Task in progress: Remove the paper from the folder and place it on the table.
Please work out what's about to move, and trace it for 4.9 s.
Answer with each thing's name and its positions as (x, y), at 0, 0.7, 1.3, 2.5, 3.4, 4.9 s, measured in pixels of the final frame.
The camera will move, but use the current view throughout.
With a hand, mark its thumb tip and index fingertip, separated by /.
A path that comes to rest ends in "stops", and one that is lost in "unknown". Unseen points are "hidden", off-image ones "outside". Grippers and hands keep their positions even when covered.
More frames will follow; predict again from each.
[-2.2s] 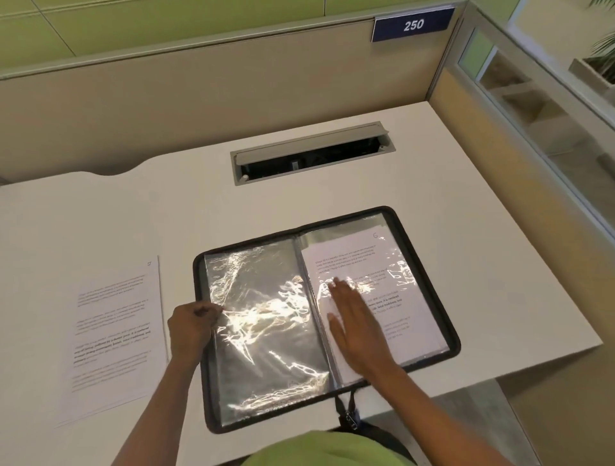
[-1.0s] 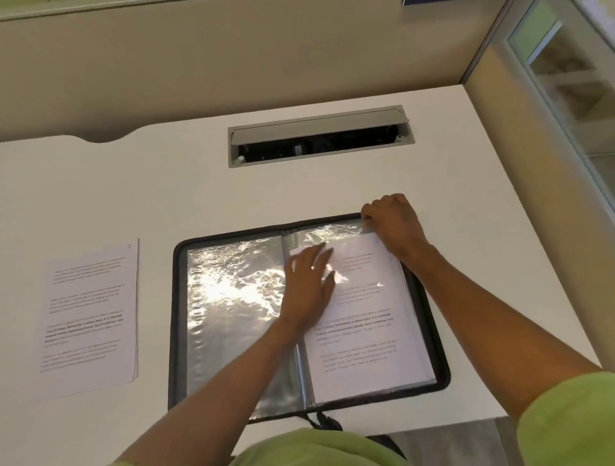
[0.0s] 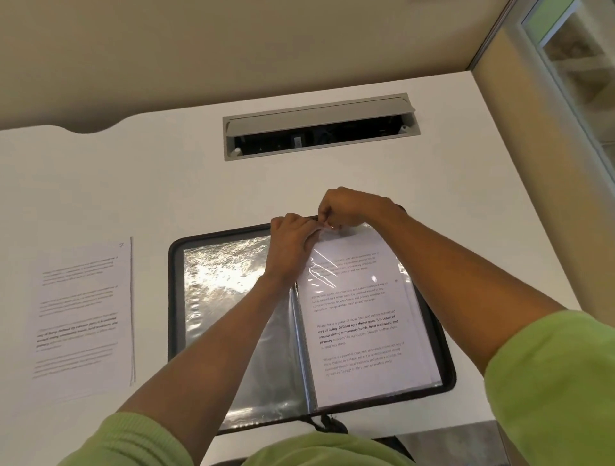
printed paper sheet: (365, 317) (364, 304) (337, 218) (138, 207) (65, 333) (79, 322)
left hand: (319, 228)/(323, 227) (345, 292)/(341, 265) (363, 310)/(353, 274) (123, 217)/(129, 209) (9, 335)/(9, 330) (263, 329)/(262, 292)
right hand: (337, 221)/(329, 230) (340, 233)/(339, 227) (330, 141)/(328, 142) (164, 44)/(206, 25) (115, 328)/(120, 317) (292, 340)/(307, 310)

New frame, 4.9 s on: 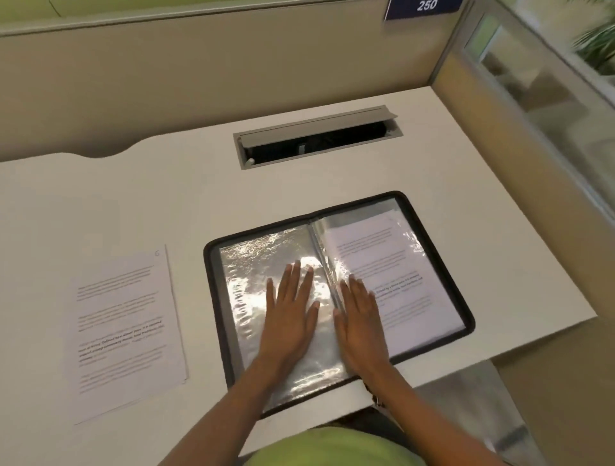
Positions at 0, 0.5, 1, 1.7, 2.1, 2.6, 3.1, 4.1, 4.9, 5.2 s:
printed paper sheet: (392, 281) (392, 281) (392, 281) (392, 281) (392, 281) (392, 281) (392, 281) (392, 281) (395, 278) (384, 247)
clear plastic sleeve: (390, 276) (388, 277) (343, 280) (286, 316) (288, 310) stops
clear plastic sleeve: hidden hidden (407, 278) (407, 278) (404, 278) (406, 270) (403, 269) (395, 274) stops
left hand: (313, 300)/(308, 269) (385, 305)/(383, 276) (329, 250)/(334, 259) (250, 303)/(243, 307) (367, 290)/(357, 260) (397, 295)/(390, 264) (343, 220)/(345, 217) (342, 218)/(343, 217) (342, 232)/(326, 212) (374, 257)/(355, 233)
right hand: (339, 308)/(347, 281) (418, 328)/(431, 303) (379, 352)/(364, 311) (412, 258)/(423, 248) (427, 253)/(427, 251) (429, 250)/(427, 245) (430, 249)/(429, 244) (358, 203)/(351, 210) (362, 219)/(360, 217) (354, 187)/(353, 185)

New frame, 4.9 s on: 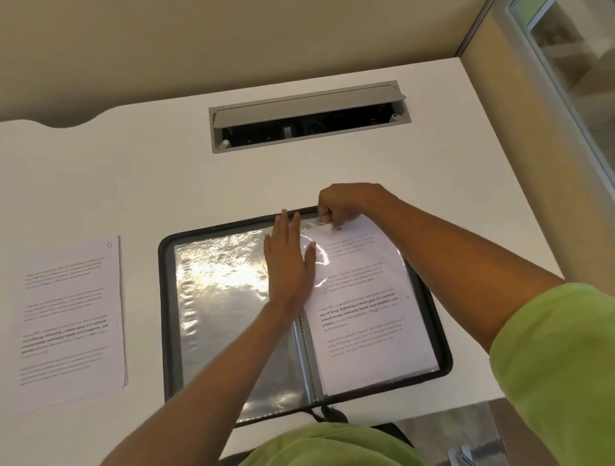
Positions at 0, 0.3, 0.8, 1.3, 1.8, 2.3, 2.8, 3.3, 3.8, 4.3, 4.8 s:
printed paper sheet: (363, 304) (354, 268) (330, 160) (297, 158) (137, 175) (25, 294) (44, 336) (65, 326) stops
left hand: (311, 242)/(295, 217) (344, 275)/(326, 244) (352, 281)/(337, 249) (276, 221)/(230, 197) (100, 225)/(103, 217) outside outside (22, 340)/(2, 317) (77, 327)/(67, 298) (332, 329)/(338, 294) (354, 326)/(356, 293)
right hand: (339, 226)/(337, 224) (334, 188)/(332, 185) (329, 72)/(326, 73) (320, 47)/(325, 53) (108, 62)/outside (107, 282)/(116, 271) (96, 312)/(104, 304) (121, 321)/(106, 290) (143, 325)/(144, 289) (338, 339)/(354, 310) (383, 356)/(403, 328)

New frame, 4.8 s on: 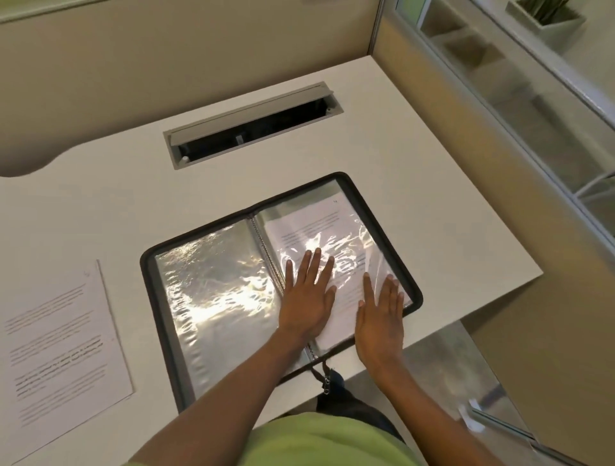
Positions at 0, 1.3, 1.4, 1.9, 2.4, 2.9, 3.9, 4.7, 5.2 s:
printed paper sheet: (334, 267) (334, 267) (334, 267) (334, 267) (334, 267) (334, 267) (340, 267) (297, 180) (244, 101)
clear plastic sleeve: (332, 263) (235, 316) (236, 315) (229, 311) stops
clear plastic sleeve: hidden (327, 265) (327, 265) (333, 262) (342, 257) (337, 258) stops
left hand: (333, 285)/(329, 257) (183, 299)/(178, 301) (180, 303)/(175, 305) (331, 267)/(318, 239) (297, 218)/(277, 195) (281, 210)/(283, 207) (274, 211)/(274, 202) (325, 251)/(302, 225) (314, 238)/(292, 218)
right hand: (363, 305)/(373, 275) (358, 250)/(365, 234) (359, 242)/(368, 228) (364, 231)/(372, 234) (367, 225)/(364, 221) (371, 213)/(370, 209) (303, 217)/(305, 210) (277, 121)/(274, 127) (246, 29)/(248, 33)

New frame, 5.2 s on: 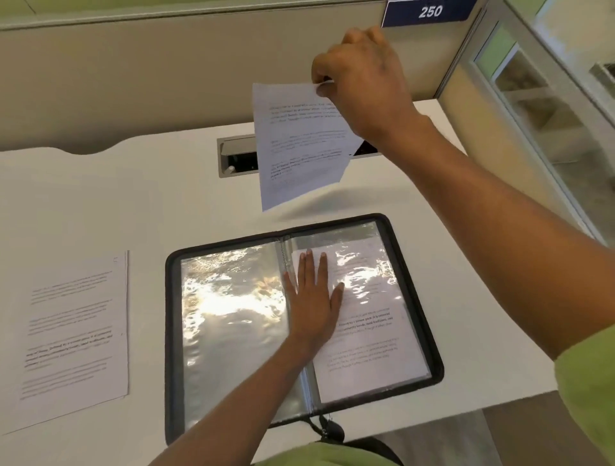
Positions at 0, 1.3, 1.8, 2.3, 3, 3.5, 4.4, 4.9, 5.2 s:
printed paper sheet: (304, 142) (85, 327) (70, 336) (78, 332) stops
clear plastic sleeve: (357, 311) (357, 311) (357, 311) (357, 311) (357, 311) (357, 311) (254, 331) (243, 344) (240, 336)
left hand: (340, 282)/(322, 254) (21, 335)/(31, 332) (10, 341)/(1, 334) (36, 343)/(36, 324) (221, 318)/(218, 287) (344, 354)/(345, 319) (240, 311)/(245, 309) (202, 321)/(195, 329) (245, 314)/(227, 283)
right hand: (322, 71)/(323, 74) (138, 304)/(137, 301) (124, 312)/(120, 310) (102, 348)/(103, 315) (254, 332)/(263, 300) (367, 370)/(397, 350) (282, 400)/(280, 363) (382, 315)/(398, 299) (388, 300)/(401, 286)

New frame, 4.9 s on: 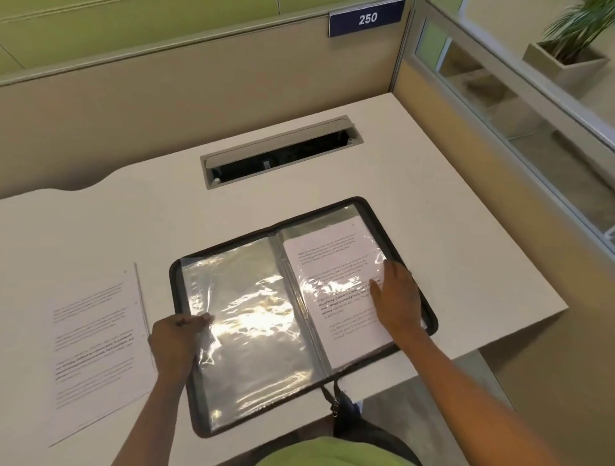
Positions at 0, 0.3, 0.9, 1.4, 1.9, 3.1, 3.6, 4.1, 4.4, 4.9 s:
printed paper sheet: (344, 288) (344, 288) (344, 288) (344, 288) (344, 288) (357, 284) (340, 255) (305, 174) (284, 117) (281, 166)
clear plastic sleeve: (342, 282) (342, 282) (351, 278) (355, 272) (350, 278) stops
left hand: (211, 314)/(205, 322) (249, 301)/(228, 276) (359, 304)/(345, 275) (298, 225)/(296, 214) (300, 228)/(302, 226) (309, 246)/(300, 229) (355, 295)/(343, 266) (355, 295)/(343, 267) (355, 292)/(344, 265) (251, 193)/(232, 174)
right hand: (373, 281)/(385, 266) (376, 268)/(386, 254) (384, 257)/(385, 263) (386, 250)/(386, 244) (385, 237)/(388, 231) (324, 231)/(323, 227) (312, 197)/(309, 196) (295, 115)/(295, 120) (286, 54)/(292, 57) (294, 133)/(295, 136)

